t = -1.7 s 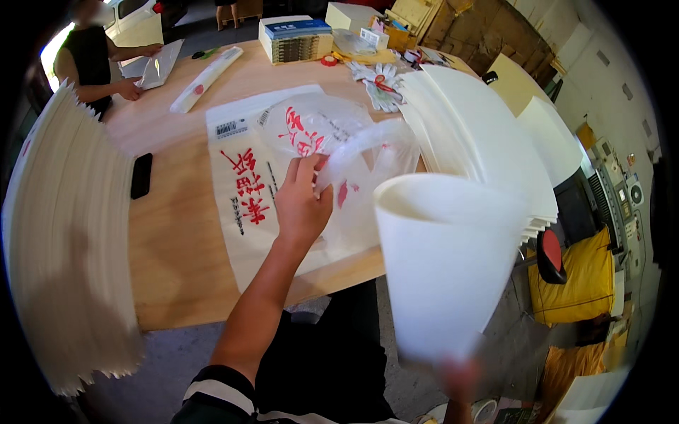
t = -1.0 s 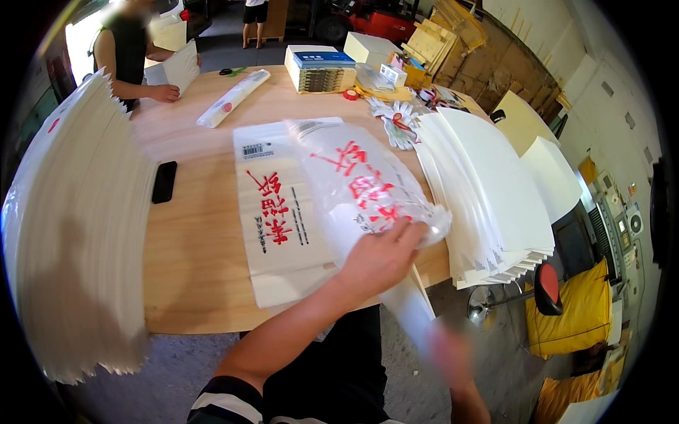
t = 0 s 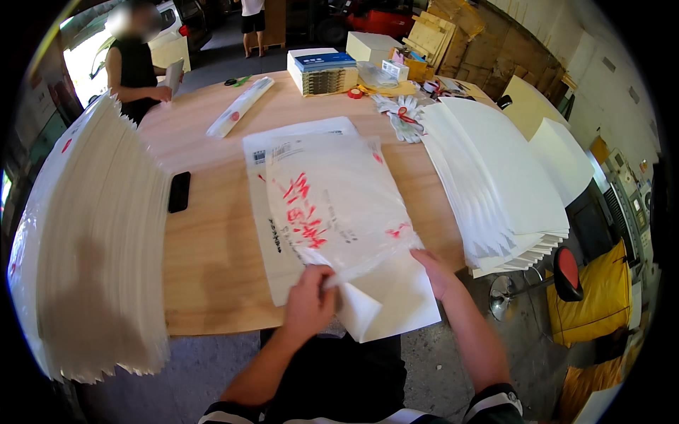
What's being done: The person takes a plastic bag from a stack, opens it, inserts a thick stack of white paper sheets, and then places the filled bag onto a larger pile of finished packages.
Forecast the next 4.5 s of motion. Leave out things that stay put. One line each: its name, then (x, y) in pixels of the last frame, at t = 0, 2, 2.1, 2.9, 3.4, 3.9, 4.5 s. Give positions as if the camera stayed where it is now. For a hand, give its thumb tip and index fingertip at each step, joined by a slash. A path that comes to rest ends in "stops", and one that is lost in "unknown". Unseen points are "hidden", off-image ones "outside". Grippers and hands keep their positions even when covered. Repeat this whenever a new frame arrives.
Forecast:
clear plastic bag with red print: (337, 207) (353, 219) (352, 217) (359, 222) (363, 219) (361, 225) (362, 225)
bundle of white paper sheets: (361, 260) (354, 231) (354, 229) (358, 227) stops
left hand: (335, 288)/(333, 275) (397, 274)/(402, 249) (400, 270)/(410, 247) (432, 299)/(438, 288) (331, 312)/(332, 305) (295, 312)/(294, 313) (422, 291)/(429, 274)
right hand: (410, 249)/(399, 249) (387, 285)/(387, 276) (388, 285)/(388, 277) (394, 295)/(393, 285) (395, 280)/(398, 265) (395, 274)/(392, 260) (378, 279)/(371, 268)

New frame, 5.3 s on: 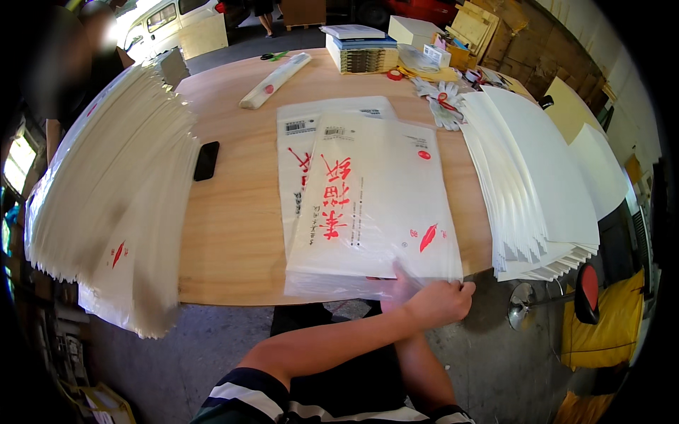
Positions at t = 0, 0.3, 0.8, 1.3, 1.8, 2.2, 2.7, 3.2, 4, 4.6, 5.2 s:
clear plastic bag with red print: (373, 207) (370, 205) (376, 201) (382, 203) (378, 207) (362, 215) (107, 205) (118, 219) (112, 221) (112, 209) (112, 209)
bundle of white paper sheets: (373, 201) (370, 201) (376, 196) (382, 198) (378, 204) (361, 211) (107, 199) (118, 218) (112, 221) (112, 209) (112, 209)
clear plastic bag with red print: (295, 164) (295, 164) (295, 164) (295, 164) (295, 164) (295, 164) (295, 164) (295, 164) (295, 164) (295, 164) (355, 179)
left hand: (451, 304)/(451, 300) (379, 302)/(393, 281) (278, 260)/(277, 252) (310, 238)/(312, 233) (312, 255)/(311, 241) (259, 257)/(259, 217) (59, 263)/(54, 238) (81, 281)/(76, 268) (70, 268)/(64, 267) (347, 283)/(338, 255) (323, 263)/(323, 259)
right hand: (399, 259)/(396, 250) (392, 266)/(379, 259) (413, 250)/(402, 242) (450, 283)/(448, 275) (448, 272)/(438, 276) (436, 303)/(437, 278) (124, 263)/(129, 247) (129, 280)/(140, 253) (126, 283)/(140, 243) (383, 278)/(391, 256) (411, 244)/(414, 237)

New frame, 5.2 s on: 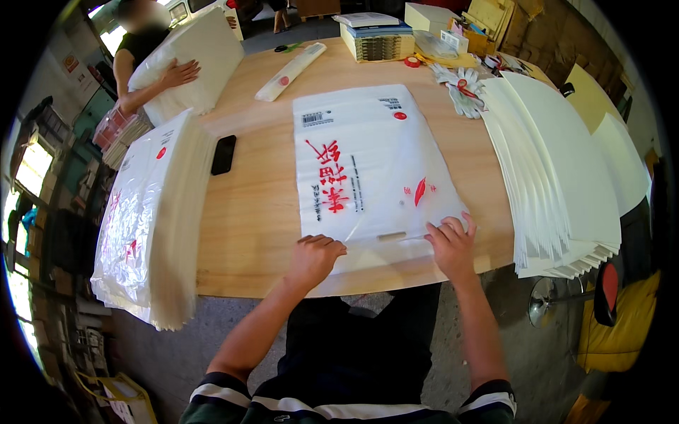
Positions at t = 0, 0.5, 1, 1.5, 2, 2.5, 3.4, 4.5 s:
clear plastic bag with red print: (371, 170) (368, 162) (368, 166) (375, 196) (363, 211) (381, 194) (434, 40) (379, 148)
left hand: (339, 255)/(339, 251) (387, 242)/(373, 234) (395, 257)/(379, 240) (317, 220)/(321, 191) (317, 224)/(312, 210) (292, 202)/(297, 178) (221, 50)/(199, 45) (297, 173)/(305, 162)
right hand: (429, 237)/(431, 230) (432, 220)/(438, 218) (402, 236)/(400, 228) (447, 243)/(455, 223) (434, 236)/(440, 223) (480, 220)/(486, 209) (554, 119)/(563, 96) (413, 225)/(453, 205)

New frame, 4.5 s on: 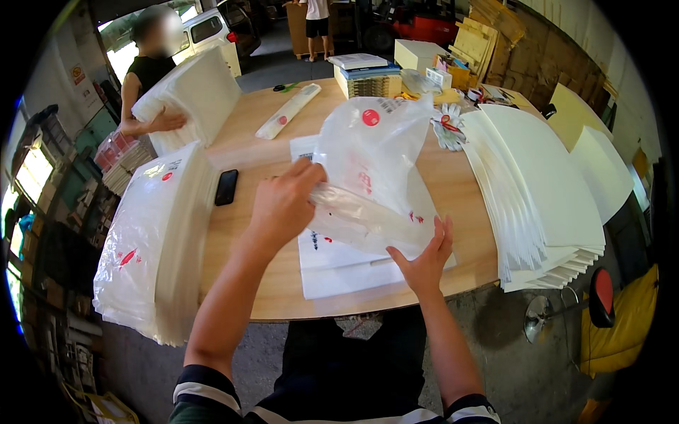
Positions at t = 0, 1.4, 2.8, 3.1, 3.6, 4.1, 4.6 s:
clear plastic bag with red print: (371, 175) (416, 207) (366, 177) (358, 190) stops
bundle of white paper sheets: (546, 175) (546, 175) (546, 175) (546, 175) (546, 175) (550, 170) (519, 215)
left hand: (306, 193)/(314, 183) outside (312, 219)/(316, 192) (334, 225)/(315, 184) (316, 252)/(287, 222) (383, 320)/(386, 301) (496, 229)/(484, 226)
right hand: (401, 240)/(434, 220) (464, 238)/(464, 230) (420, 206)/(425, 197) (434, 222)/(448, 207) (533, 230)/(541, 214) (574, 242)/(574, 235) (491, 335)/(492, 325)

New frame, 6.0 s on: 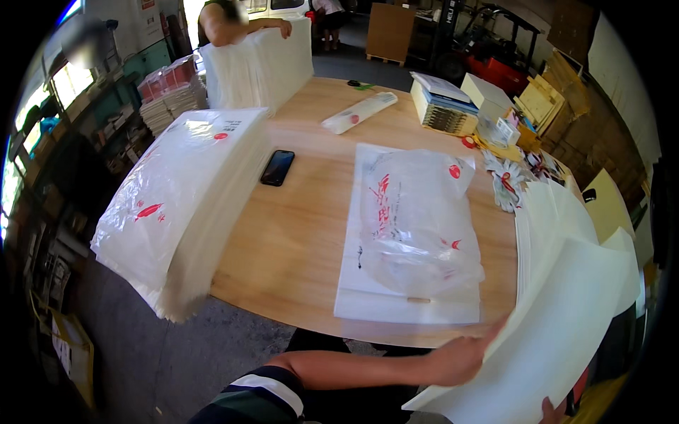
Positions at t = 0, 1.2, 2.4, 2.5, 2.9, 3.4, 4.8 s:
clear plastic bag with red print: (419, 220) (419, 220) (419, 220) (419, 220) (428, 217) (430, 217) (426, 241)
bundle of white paper sheets: (541, 334) (578, 326) (554, 305) (549, 309) (450, 338) (463, 334) (434, 281)
left hand: (477, 360)/(503, 310) (468, 389)/(488, 320) (398, 300)/(382, 269) (394, 284)/(379, 255) (424, 232)/(435, 221) (479, 269)/(486, 251) (359, 332)/(354, 323)
right hand: (550, 395)/(554, 387) (515, 407)/(520, 394) (507, 401)/(516, 394) (506, 407)/(515, 400) (482, 412)/(483, 411) (471, 387)/(478, 388) (470, 275)/(462, 274)

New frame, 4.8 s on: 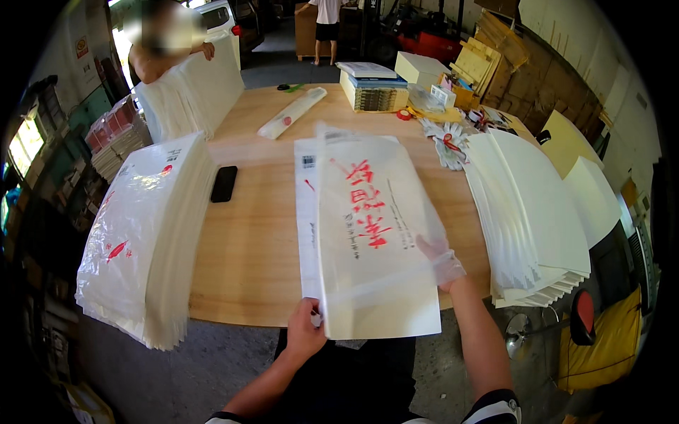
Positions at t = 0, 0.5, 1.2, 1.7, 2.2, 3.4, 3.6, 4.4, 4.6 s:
clear plastic bag with red print: (377, 217) (378, 237) (375, 228) (389, 222) (385, 229) (394, 239) (394, 239) (386, 243) (383, 238)
bundle of white paper sheets: (377, 249) (377, 253) (371, 246) (382, 241) (377, 247) (388, 234) (386, 237) (384, 241) (380, 238)
left hand: (328, 315)/(321, 307) (314, 322)/(308, 319) (332, 324)/(332, 305) (351, 307)/(358, 300) (338, 322)/(348, 318) (318, 336)/(320, 336) (322, 324)/(326, 318) (327, 313)/(331, 309) (329, 313)/(330, 306)
right hand: (421, 236)/(417, 238) (443, 270)/(429, 257) (392, 310)/(389, 298) (400, 325)/(401, 309) (399, 327)/(404, 310) (404, 300)/(402, 287) (401, 290)/(397, 282) (412, 304)/(407, 300) (456, 308)/(448, 311)

